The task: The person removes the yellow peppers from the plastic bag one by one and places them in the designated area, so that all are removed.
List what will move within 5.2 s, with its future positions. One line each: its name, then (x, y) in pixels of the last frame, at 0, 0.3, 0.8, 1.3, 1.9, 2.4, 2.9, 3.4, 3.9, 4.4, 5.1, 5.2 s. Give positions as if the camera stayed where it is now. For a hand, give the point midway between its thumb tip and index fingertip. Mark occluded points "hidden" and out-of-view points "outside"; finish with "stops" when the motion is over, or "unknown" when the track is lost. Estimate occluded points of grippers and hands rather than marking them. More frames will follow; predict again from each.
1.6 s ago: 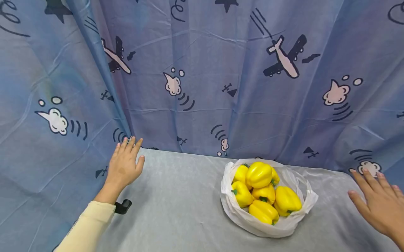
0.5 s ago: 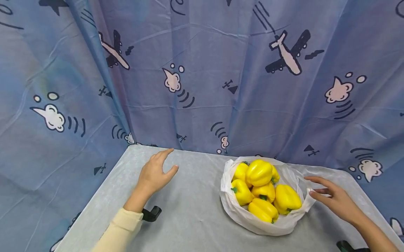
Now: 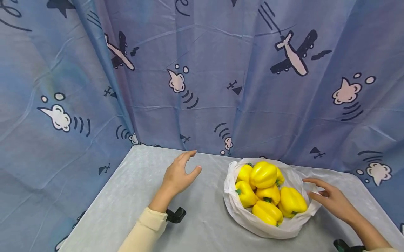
yellow bell pepper: (263, 174) (263, 174) (263, 174) (263, 174) (263, 174) (263, 175) (263, 175) (260, 175) (249, 170) (232, 166) (211, 163) (208, 162)
left hand: (206, 159) (223, 160) (245, 163) (259, 167) (268, 170) (269, 173) (268, 172) (266, 173) (255, 168) (238, 164) (217, 161) (215, 161)
right hand: (309, 185) (308, 184) (306, 184) (302, 184) (301, 184) (305, 185) (306, 185) (305, 185) (307, 185) stops

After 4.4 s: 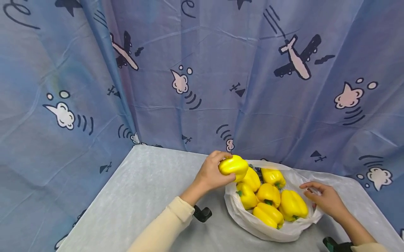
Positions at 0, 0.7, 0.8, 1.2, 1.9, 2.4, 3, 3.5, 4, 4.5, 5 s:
yellow bell pepper: (234, 167) (213, 163) (210, 163) (205, 166) (199, 167) (200, 168) (200, 170) stops
left hand: (240, 166) (219, 161) (216, 161) (211, 163) (206, 165) (207, 166) (208, 168) (208, 168) (212, 168) (227, 177) (246, 185)

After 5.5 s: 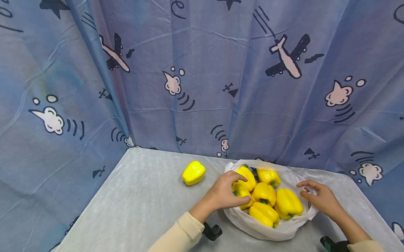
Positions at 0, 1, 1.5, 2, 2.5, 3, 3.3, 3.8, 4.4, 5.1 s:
yellow bell pepper: (242, 195) (242, 195) (242, 196) (244, 194) (247, 190) (250, 183) (248, 181) (238, 181) (218, 174) (197, 165)
left hand: (255, 189) (252, 192) (252, 194) (252, 192) (252, 188) (253, 182) (251, 180) (240, 180) (221, 173) (199, 165)

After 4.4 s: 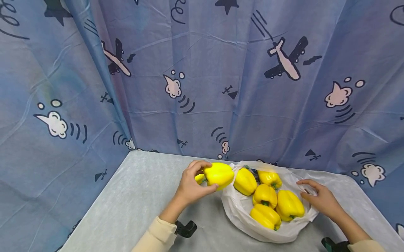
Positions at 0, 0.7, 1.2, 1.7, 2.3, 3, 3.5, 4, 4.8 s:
yellow bell pepper: (218, 176) (198, 167) (185, 162) (176, 164) (175, 167) (177, 172) stops
left hand: (221, 175) (200, 167) (188, 163) (181, 163) (180, 167) (181, 169) (182, 169) (182, 167) (197, 166)

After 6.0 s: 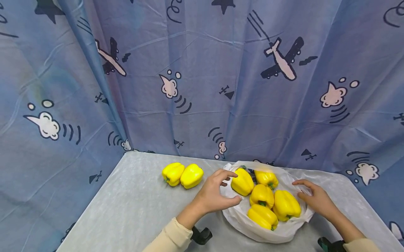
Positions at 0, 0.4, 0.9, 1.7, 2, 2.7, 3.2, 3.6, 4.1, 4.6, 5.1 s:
left hand: (245, 187) (258, 192) (269, 199) (269, 210) (269, 212) (271, 215) (272, 216) (269, 213) (273, 217) stops

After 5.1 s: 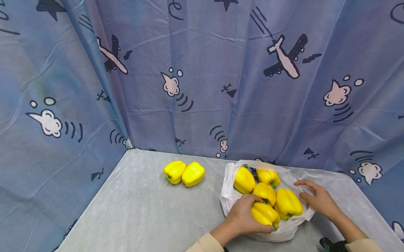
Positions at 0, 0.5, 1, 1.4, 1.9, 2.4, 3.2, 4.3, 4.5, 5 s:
yellow bell pepper: (265, 215) (262, 208) (257, 199) (249, 193) (234, 189) (219, 188) (204, 189) (207, 191) stops
left hand: (274, 215) (272, 207) (268, 198) (259, 192) (245, 188) (229, 187) (213, 186) (217, 189) stops

